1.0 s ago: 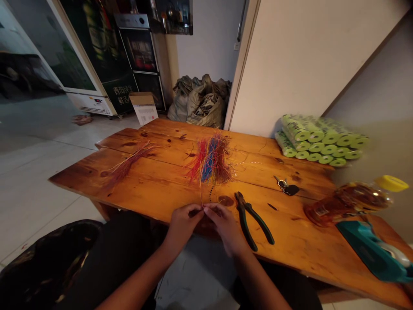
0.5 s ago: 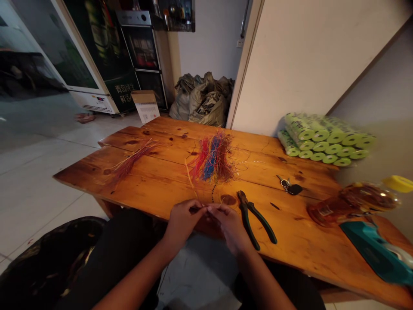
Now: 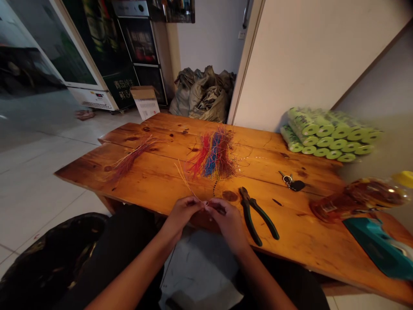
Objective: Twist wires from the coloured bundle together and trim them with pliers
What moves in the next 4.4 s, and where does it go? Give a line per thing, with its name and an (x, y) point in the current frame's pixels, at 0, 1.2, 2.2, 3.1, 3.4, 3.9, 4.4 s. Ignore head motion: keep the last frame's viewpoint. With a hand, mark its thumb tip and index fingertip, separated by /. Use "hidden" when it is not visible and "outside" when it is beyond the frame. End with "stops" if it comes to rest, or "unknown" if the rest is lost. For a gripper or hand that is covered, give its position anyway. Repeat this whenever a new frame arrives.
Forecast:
twisted yellow and copper wire strands: (199, 199) (197, 200) (198, 201) (203, 209) (205, 210) (204, 211) (202, 207)
left hand: (206, 203)/(204, 208) (204, 202)/(202, 207) (199, 208)/(203, 207) (199, 207)/(200, 210) (201, 213)/(202, 210) (202, 213)/(202, 208) (198, 204)/(187, 201)
right hand: (207, 207)/(206, 204) (204, 209)/(207, 209) (210, 208)/(206, 213) (209, 213)/(206, 218) stops

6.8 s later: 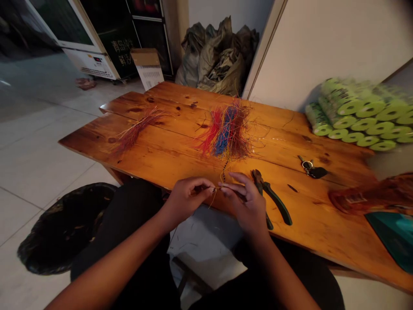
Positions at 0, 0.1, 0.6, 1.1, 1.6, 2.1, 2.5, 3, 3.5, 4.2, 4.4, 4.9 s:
twisted yellow and copper wire strands: (216, 189) (216, 189) (217, 191) (216, 189) (216, 190) (216, 191) (216, 192) (219, 196) (220, 195) (215, 185) (215, 186) (187, 164)
left hand: (213, 189)/(216, 192) (213, 189)/(216, 192) (215, 191)/(217, 193) (214, 190)/(216, 194) (214, 191)/(215, 196) (214, 193)/(217, 197) (214, 193)/(217, 197) (218, 195)/(220, 200) (217, 194)/(219, 198) (212, 187)/(215, 189) (212, 187)/(215, 190) (188, 167)/(189, 163)
right hand: (224, 189)/(227, 178) (223, 189)/(223, 180) (225, 191)/(223, 186) (227, 192)/(218, 187) (221, 194)/(215, 187) (223, 194)/(218, 192) (227, 199)/(217, 197) (224, 198)/(223, 198) (229, 194)/(221, 190) (228, 191)/(225, 184) (229, 189)/(225, 184) (253, 193)/(271, 185)

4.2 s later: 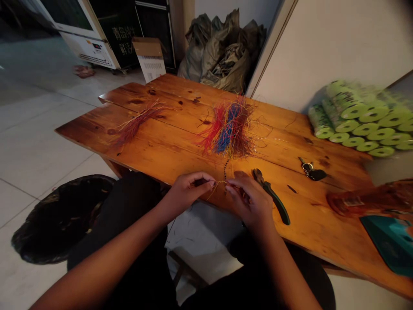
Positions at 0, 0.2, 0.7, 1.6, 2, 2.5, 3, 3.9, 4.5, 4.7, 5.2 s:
green-handled cutting pliers: (267, 192) (267, 192) (262, 194) (223, 209) (223, 210) (217, 203) (212, 196) (210, 196) (212, 195) (206, 203) (207, 202)
twisted yellow and copper wire strands: (217, 183) (216, 183) (189, 160) (200, 168) (207, 175) (206, 174) (203, 168) (202, 166) (197, 160) stops
left hand: (214, 183)/(217, 186) (214, 184)/(217, 187) (189, 163)/(191, 159) (200, 173)/(199, 173) (203, 178)/(204, 179) (204, 177)/(205, 177) (203, 172)/(203, 173) (202, 171)/(202, 171) (197, 165)/(198, 165) stops
right hand: (230, 189)/(227, 182) (231, 187)/(227, 182) (253, 192)/(271, 185) (227, 195)/(214, 198) (225, 196)/(213, 199) (213, 185)/(209, 200) (207, 177)/(205, 187) (208, 178)/(203, 188) (211, 178)/(205, 185) (205, 182)/(199, 193) (208, 181)/(198, 192)

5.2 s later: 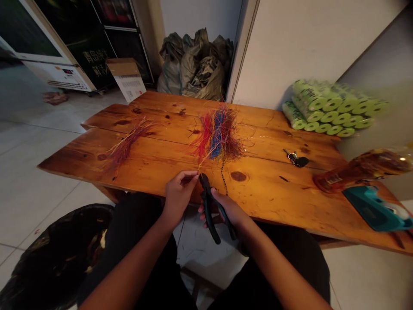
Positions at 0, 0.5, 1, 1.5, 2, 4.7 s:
green-handled cutting pliers: (214, 208) (215, 208) (212, 203) (210, 202) (208, 202) (273, 179)
left hand: (198, 176)/(198, 174) (198, 179)/(193, 175) (199, 179)/(194, 175) (198, 178)/(187, 176) (196, 177)/(187, 176) unknown
right hand: (211, 187)/(203, 199) (212, 187)/(204, 202) (208, 184)/(204, 195) (208, 183)/(202, 196) (208, 184)/(200, 193) (254, 170)/(252, 166)

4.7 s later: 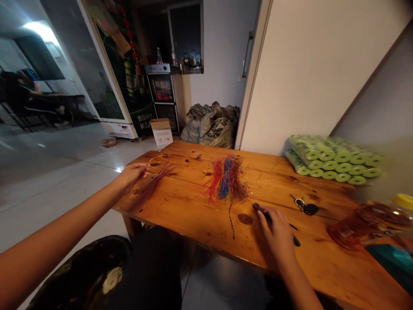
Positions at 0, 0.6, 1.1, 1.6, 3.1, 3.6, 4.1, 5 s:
twisted yellow and copper wire strands: hidden (205, 228) (200, 234) (187, 241) (153, 186) hidden hidden hidden
right hand: (256, 213)/(256, 209) (239, 197)/(232, 216) (275, 192)/(267, 213) (281, 191)/(276, 214) (299, 255)/(291, 263) (284, 260)/(278, 269) (271, 255)/(266, 265) (235, 220)/(235, 226)

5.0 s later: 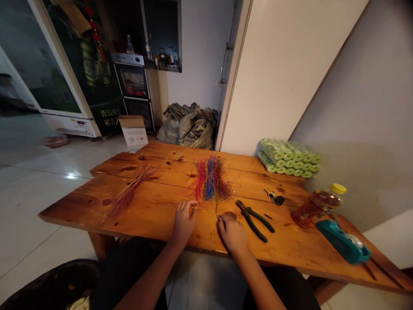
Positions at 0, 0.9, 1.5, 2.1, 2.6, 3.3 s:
single thin yellow wire: (199, 198) (173, 198) (176, 198) (194, 226) (183, 207) (196, 202)
left hand: (197, 209)/(199, 204) (173, 195)/(179, 201) (187, 200)/(195, 202) (198, 212)/(209, 210) (186, 202)/(184, 212) (194, 206)/(200, 208)
right hand: (222, 219)/(222, 224) (206, 207)/(205, 206) (216, 211)/(215, 213) (205, 225)/(204, 228) (207, 213)/(206, 219) (216, 204)/(216, 209)

